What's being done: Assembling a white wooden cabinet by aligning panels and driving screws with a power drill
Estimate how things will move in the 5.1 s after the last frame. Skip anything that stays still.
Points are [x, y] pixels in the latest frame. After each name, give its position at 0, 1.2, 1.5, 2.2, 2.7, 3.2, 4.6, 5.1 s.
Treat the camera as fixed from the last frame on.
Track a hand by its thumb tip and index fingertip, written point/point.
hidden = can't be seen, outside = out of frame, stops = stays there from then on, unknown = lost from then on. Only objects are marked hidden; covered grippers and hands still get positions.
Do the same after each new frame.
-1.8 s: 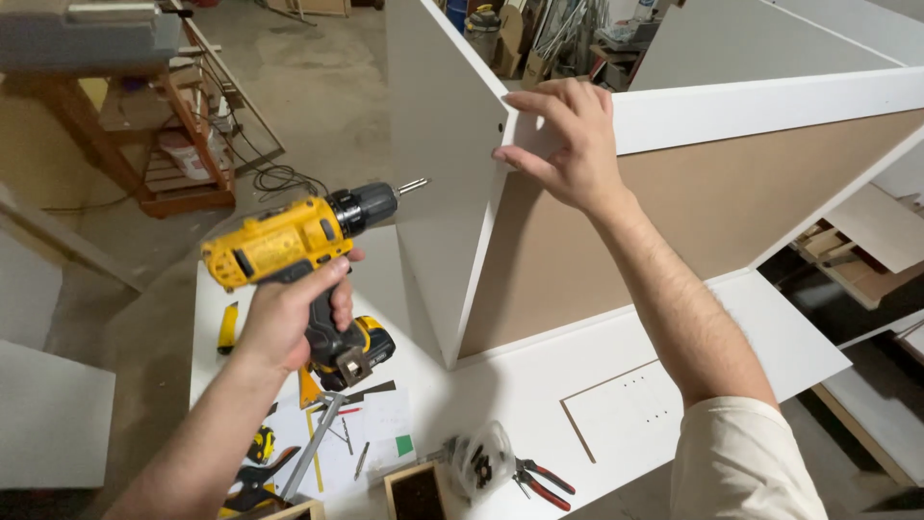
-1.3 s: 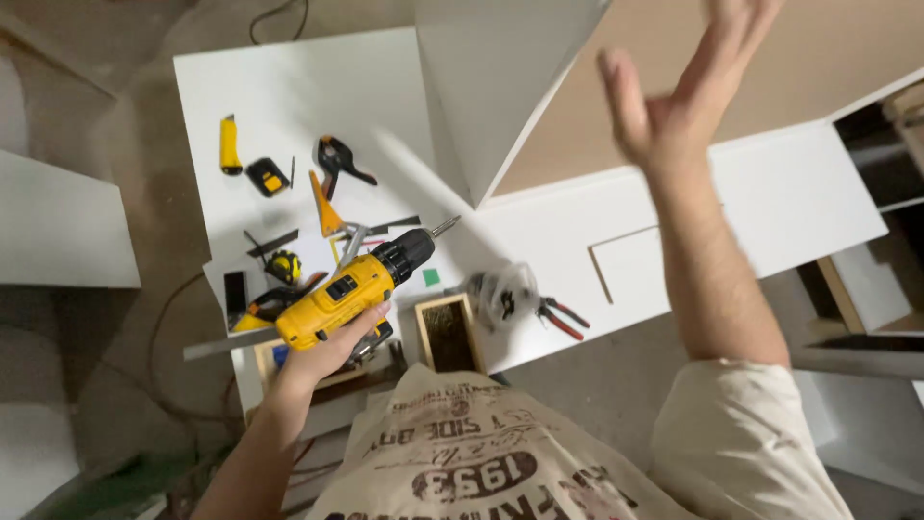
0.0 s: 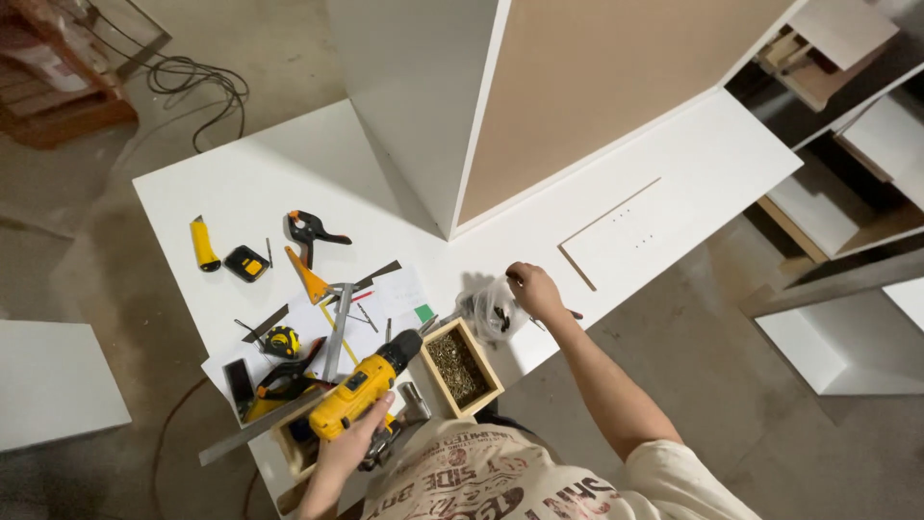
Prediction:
yellow and black cordless drill: [361, 393] [280, 104] [281, 46] [286, 34] [294, 41] [300, 40] [348, 38] [450, 260]
black screw: [511, 274] outside outside outside outside outside outside hidden
left hand: [389, 398]/[385, 403] [343, 105]/[349, 131] [352, 52]/[345, 105] [356, 51]/[352, 81] [361, 59]/[366, 66] [368, 59]/[352, 87] [400, 45]/[419, 55] [473, 301]/[440, 242]
right hand: [511, 279]/[507, 276] [449, 5]/outside outside outside outside outside outside [502, 337]/[478, 251]

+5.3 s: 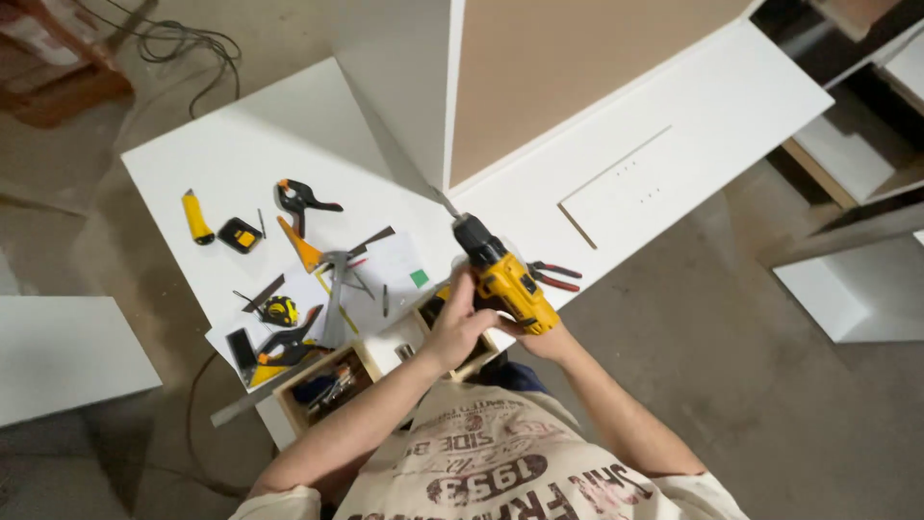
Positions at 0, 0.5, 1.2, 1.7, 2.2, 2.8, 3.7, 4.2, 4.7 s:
yellow and black cordless drill: [505, 282] [683, 373] [892, 234] outside outside outside outside outside outside
left hand: [500, 320]/[497, 271] [672, 353]/[675, 348] [876, 172]/[869, 173] outside outside outside outside outside outside
right hand: [484, 330]/[482, 293] [669, 374]/[655, 376] [873, 235]/[851, 240] outside outside outside outside outside outside

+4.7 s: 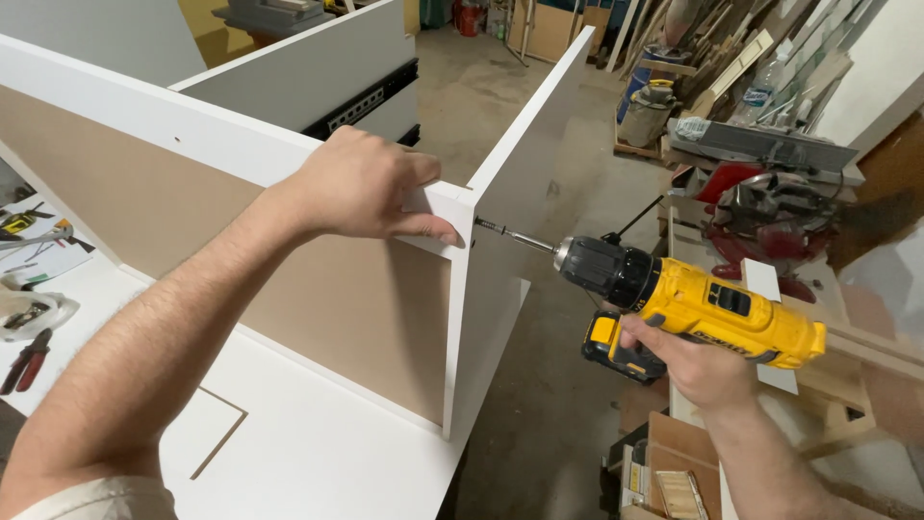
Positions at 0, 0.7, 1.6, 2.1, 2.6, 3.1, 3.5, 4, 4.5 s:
yellow and black cordless drill: [690, 306] [692, 318] [666, 296] [655, 290] [651, 339] [615, 326] [631, 315] [645, 320] [662, 322]
black screw: [489, 225] [489, 235] [480, 225] [473, 222] [466, 218] stops
left hand: [455, 241]/[399, 197] [452, 247]/[389, 196] [456, 245]/[394, 192] [448, 247]/[379, 193] [444, 256]/[369, 187] [442, 254]/[368, 188] [439, 258]/[372, 191] [442, 261]/[377, 196] [444, 258]/[384, 193]
right hand: [626, 322]/[627, 342] [662, 327]/[626, 319] [655, 269]/[618, 262] [618, 283]/[633, 281] [642, 309]/[636, 321] [564, 334]/[578, 320] [600, 316]/[588, 308] [612, 324]/[583, 321] [618, 332]/[613, 315]

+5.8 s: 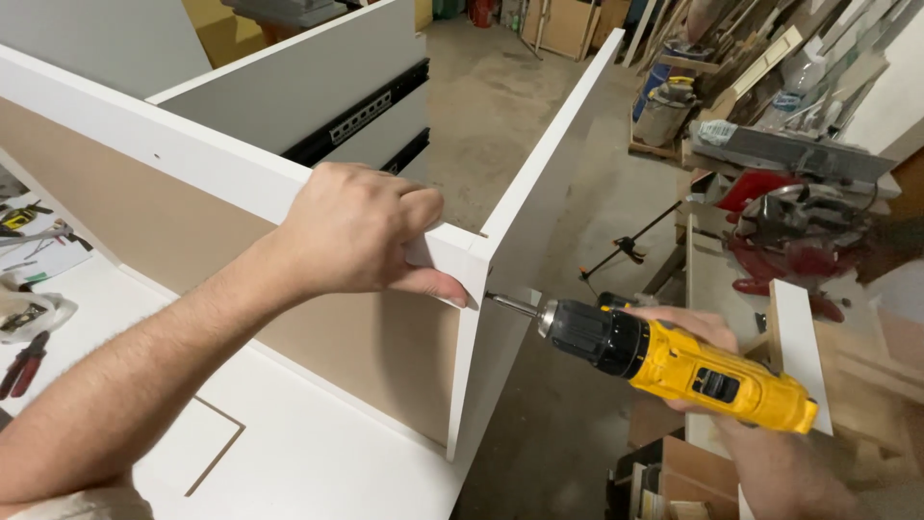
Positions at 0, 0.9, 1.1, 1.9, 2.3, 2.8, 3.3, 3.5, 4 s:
yellow and black cordless drill: [681, 370] [533, 470] outside outside outside outside outside outside outside
left hand: [463, 309]/[387, 234] [351, 375]/[299, 327] outside/[317, 517] outside outside outside outside outside outside
right hand: [647, 387]/[634, 317] [504, 492]/[505, 498] outside outside outside outside outside outside outside

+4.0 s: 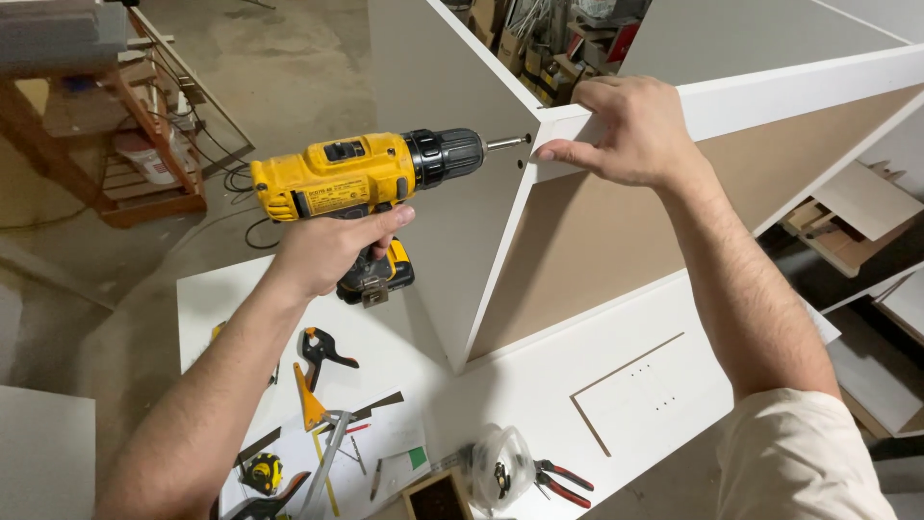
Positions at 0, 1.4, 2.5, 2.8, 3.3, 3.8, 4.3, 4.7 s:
yellow and black cordless drill: [354, 182] [342, 185] [351, 182] [363, 191] [356, 191] [333, 188] [344, 193] [350, 178]
left hand: [406, 208]/[380, 242] [392, 215]/[391, 200] [413, 198]/[396, 234] [419, 217]/[405, 250] [412, 210]/[398, 240] [395, 211]/[386, 230] [403, 210]/[373, 254] [413, 203]/[382, 244]

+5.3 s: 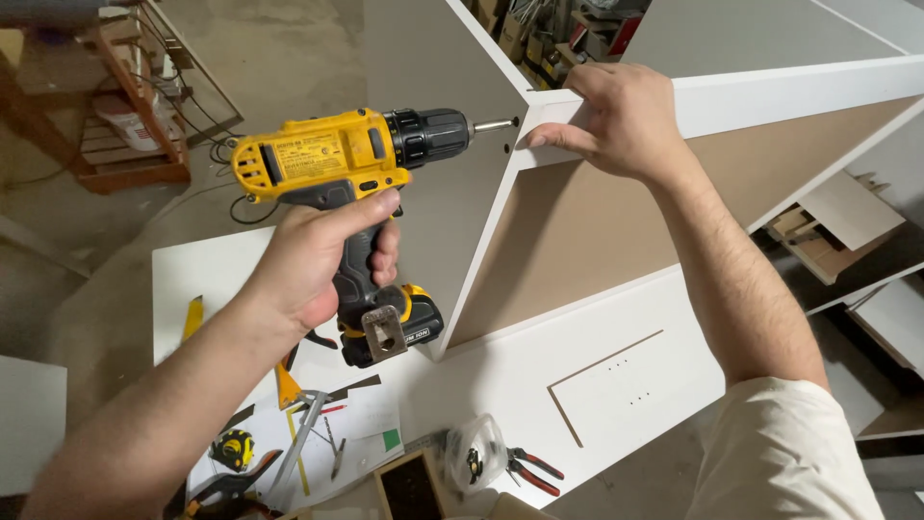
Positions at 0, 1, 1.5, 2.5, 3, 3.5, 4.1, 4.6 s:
yellow and black cordless drill: [335, 173] [335, 197] [335, 192] [339, 190] [311, 186] [323, 190] [337, 189] [294, 237]
left hand: [395, 199]/[394, 210] [389, 220]/[382, 240] [392, 217]/[388, 233] [387, 216]/[362, 236] [371, 216]/[346, 232] [381, 214]/[350, 249] [396, 215]/[377, 249] [355, 257]/[362, 250]
right hand: [529, 141]/[601, 113] [531, 139]/[604, 112] [529, 138]/[605, 112] [532, 145]/[605, 115] [534, 142]/[605, 114] [532, 143]/[607, 112] [531, 141]/[607, 113] [518, 159]/[565, 76]

